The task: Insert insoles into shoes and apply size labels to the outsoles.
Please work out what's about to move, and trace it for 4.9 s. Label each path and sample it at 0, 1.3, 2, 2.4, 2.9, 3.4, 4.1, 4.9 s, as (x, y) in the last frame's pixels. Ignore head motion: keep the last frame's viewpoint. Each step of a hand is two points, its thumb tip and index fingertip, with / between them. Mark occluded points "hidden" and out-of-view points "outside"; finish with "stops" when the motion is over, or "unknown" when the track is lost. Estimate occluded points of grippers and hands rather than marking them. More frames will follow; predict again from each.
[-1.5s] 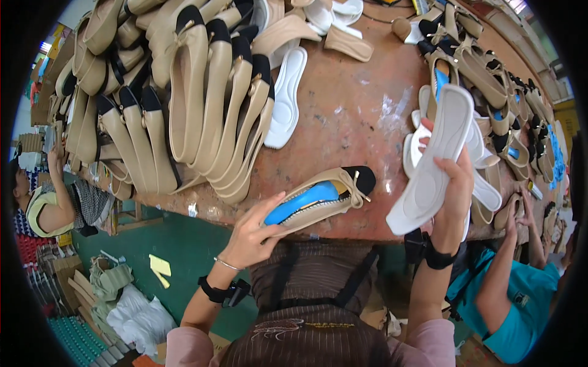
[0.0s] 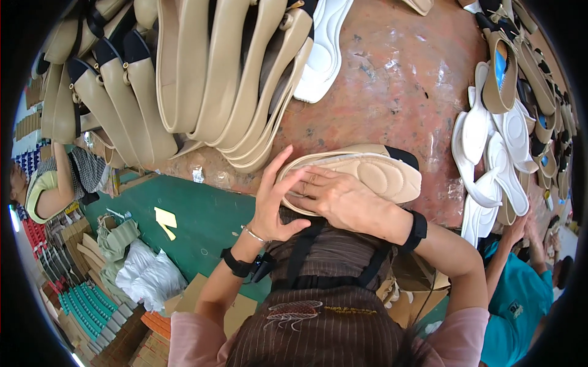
beige flat shoe with black toe: (347, 165) (377, 163) (381, 167) (379, 165) (365, 192) (185, 0) (169, 19) (167, 8)
beige insole with white underside: (360, 179) (372, 145) (371, 158) hidden hidden hidden hidden hidden
beige flat shoe with black toe: hidden (479, 151) (479, 151) (479, 151) (479, 151) (493, 156) (369, 113) (388, 34)
white insole: (323, 50) (323, 50) (323, 50) (323, 50) (323, 50) (323, 50) (317, 46) (553, 175)
left hand: (315, 223)/(299, 164) (357, 226)/(357, 192) (355, 226)/(357, 196) (351, 228)/(354, 201) (310, 239)/(311, 220) (192, 84)/(178, 82) (265, 120)/(168, 118) (432, 106)/(437, 59)
right hand: (313, 210)/(293, 195) (375, 157)/(373, 129) (376, 163)/(390, 134) (372, 147)/(379, 137) (466, 190)/(465, 172) (499, 209)/(504, 207) (325, 30)/(335, 30) (529, 140)/(520, 114)

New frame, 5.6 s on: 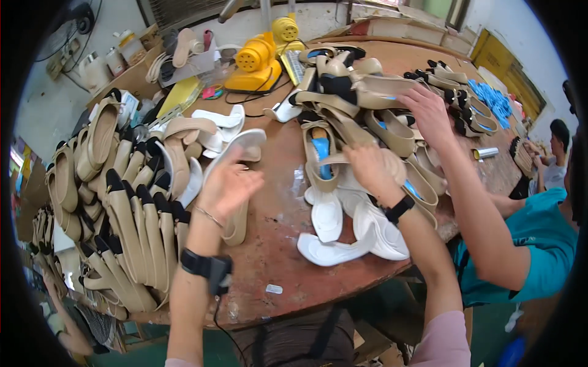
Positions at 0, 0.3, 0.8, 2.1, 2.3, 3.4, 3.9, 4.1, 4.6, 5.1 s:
white insole: (234, 154) (209, 155) stops
beige insole with white underside: (367, 161) (337, 141) (298, 287) (254, 293) (255, 294) (253, 289) (267, 290) (268, 286) (271, 283) hidden
beige flat shoe with black toe: hidden (335, 169) (247, 264) (227, 288) (227, 290) (235, 297) (251, 279) (258, 275) stops
left hand: (227, 153)/(246, 156) (265, 223)/(274, 213) (211, 285)/(232, 271) (249, 327)/(186, 314) (251, 328)/(188, 314) (226, 326)/(224, 324) (286, 324)/(274, 309) (280, 327)/(274, 314) (278, 324)/(273, 303) (283, 323)/(275, 309)
right hand: (356, 159)/(350, 155) (351, 163)/(338, 154) (319, 292)/(312, 282) (237, 315)/(229, 309) (239, 314)/(231, 308) (252, 306)/(245, 304) (268, 293)/(262, 285) (269, 290)/(256, 277) (272, 281)/(269, 259) (262, 272)/(263, 261)

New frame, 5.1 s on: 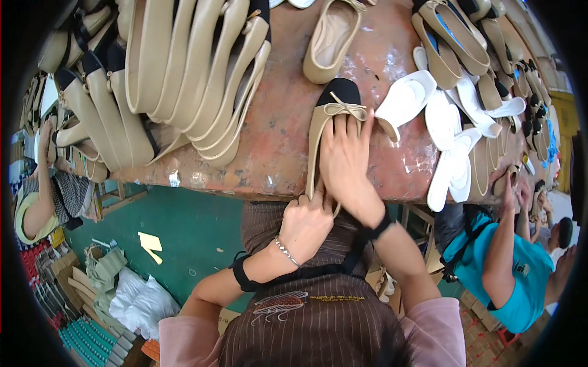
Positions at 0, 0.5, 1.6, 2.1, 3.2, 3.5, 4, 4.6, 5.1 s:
beige flat shoe with black toe: (333, 138) (297, 159) hidden (125, 6) stops
beige insole with white underside: (404, 101) (404, 101) (420, 171) (433, 155) (391, 248) (432, 198) (339, 189) (389, 157) (342, 156)
beige flat shoe with black toe: (457, 37) (457, 37) (457, 37) (457, 37) (302, 93) (336, 167) (336, 149) (338, 143) (336, 140)
left hand: (323, 209)/(323, 188) (266, 251)/(264, 232) unknown
right hand: (329, 134)/(332, 120) (429, 142)/(425, 115) (430, 147)/(436, 152) (438, 130)/(446, 111) (378, 199)/(362, 163) (471, 155)/(417, 149) (324, 214)/(308, 191) (348, 189)/(346, 164) (295, 175)/(286, 162)

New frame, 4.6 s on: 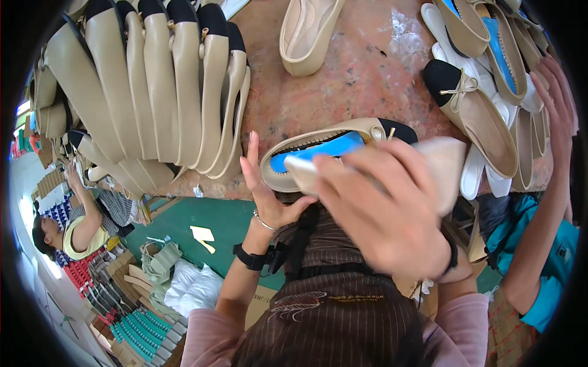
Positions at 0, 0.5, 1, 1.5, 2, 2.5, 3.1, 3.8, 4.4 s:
beige insole with white underside: (381, 174) (352, 158) (347, 160) (345, 164) (373, 146) (377, 140) (370, 167) (369, 157) (372, 158)
beige flat shoe with black toe: (333, 151) (336, 143) (329, 145) (326, 159) (362, 157) (369, 150) stops
left hand: (323, 197)/(240, 156) (319, 205)/(230, 166) (312, 198)/(273, 150) (287, 170)/(284, 155) (354, 153)/(338, 129) (351, 129)/(335, 134) (369, 200)/(329, 154) (371, 201)/(328, 151) (375, 200)/(333, 147)
right hand: (341, 208)/(333, 183) (304, 181)/(293, 168) (309, 191)/(290, 173) (331, 178)/(321, 164) (359, 166)/(414, 116) (373, 137)/(409, 114) (358, 193)/(358, 172) (382, 135)/(393, 108) (379, 121)/(395, 100)

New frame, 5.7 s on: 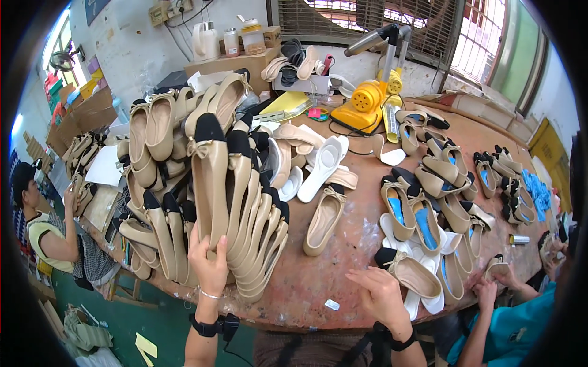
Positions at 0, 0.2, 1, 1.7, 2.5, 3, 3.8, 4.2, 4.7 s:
beige flat shoe with black toe: (210, 181) (202, 187) (164, 174) (164, 174) hidden hidden hidden hidden hidden
sheet of silver size labels: (391, 122) (391, 122) (388, 122) (391, 118) (269, 238) (299, 309) (313, 309) (311, 316) (298, 322)
left hand: (223, 238)/(218, 235) (231, 250)/(209, 233) (244, 222)/(227, 216) (242, 241)/(209, 235) (280, 284)/(265, 251) (311, 337)/(312, 309) (301, 313)/(300, 305) (306, 323)/(307, 309) (316, 328)/(317, 307)
right hand: (365, 282)/(352, 274) (373, 264)/(362, 257) (392, 148)/(394, 145) (406, 127)/(408, 123) (343, 300)/(336, 290) (343, 302)/(337, 288) (337, 314)/(342, 297) (354, 303)/(359, 277) (341, 314)/(336, 303)

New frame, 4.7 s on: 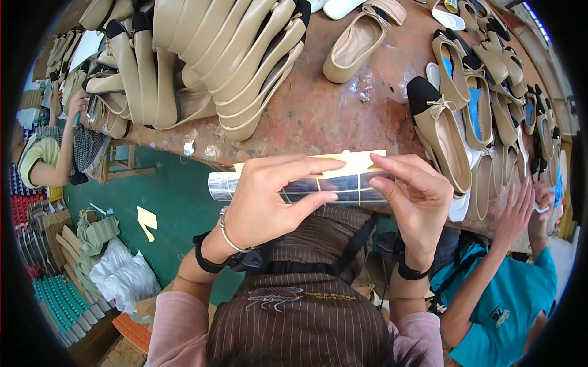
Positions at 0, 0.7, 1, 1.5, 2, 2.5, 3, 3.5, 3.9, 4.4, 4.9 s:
sheet of silver size labels: (308, 183) (305, 187) (312, 191) (323, 191) (329, 184) (328, 195) (323, 197) (325, 187) (327, 178) (331, 176) (312, 174)
left hand: (327, 195)/(337, 159) (323, 196)/(324, 185) (317, 200)/(319, 182) (321, 199)/(323, 183) (318, 205)/(315, 195) (314, 210)/(308, 199) (290, 211)/(289, 197) (287, 184)/(292, 169) (292, 183)/(289, 175) (299, 192)/(290, 183) (260, 170)/(260, 166)
right hand: (371, 181)/(370, 160) (361, 193)/(363, 183) (377, 197)/(380, 189) (355, 195)/(356, 190) (351, 197)/(352, 193) (349, 198)/(352, 192) (365, 192)/(368, 186) (370, 191)/(375, 184) (366, 189)/(370, 181) (325, 188)/(331, 184) (357, 193)/(365, 188)

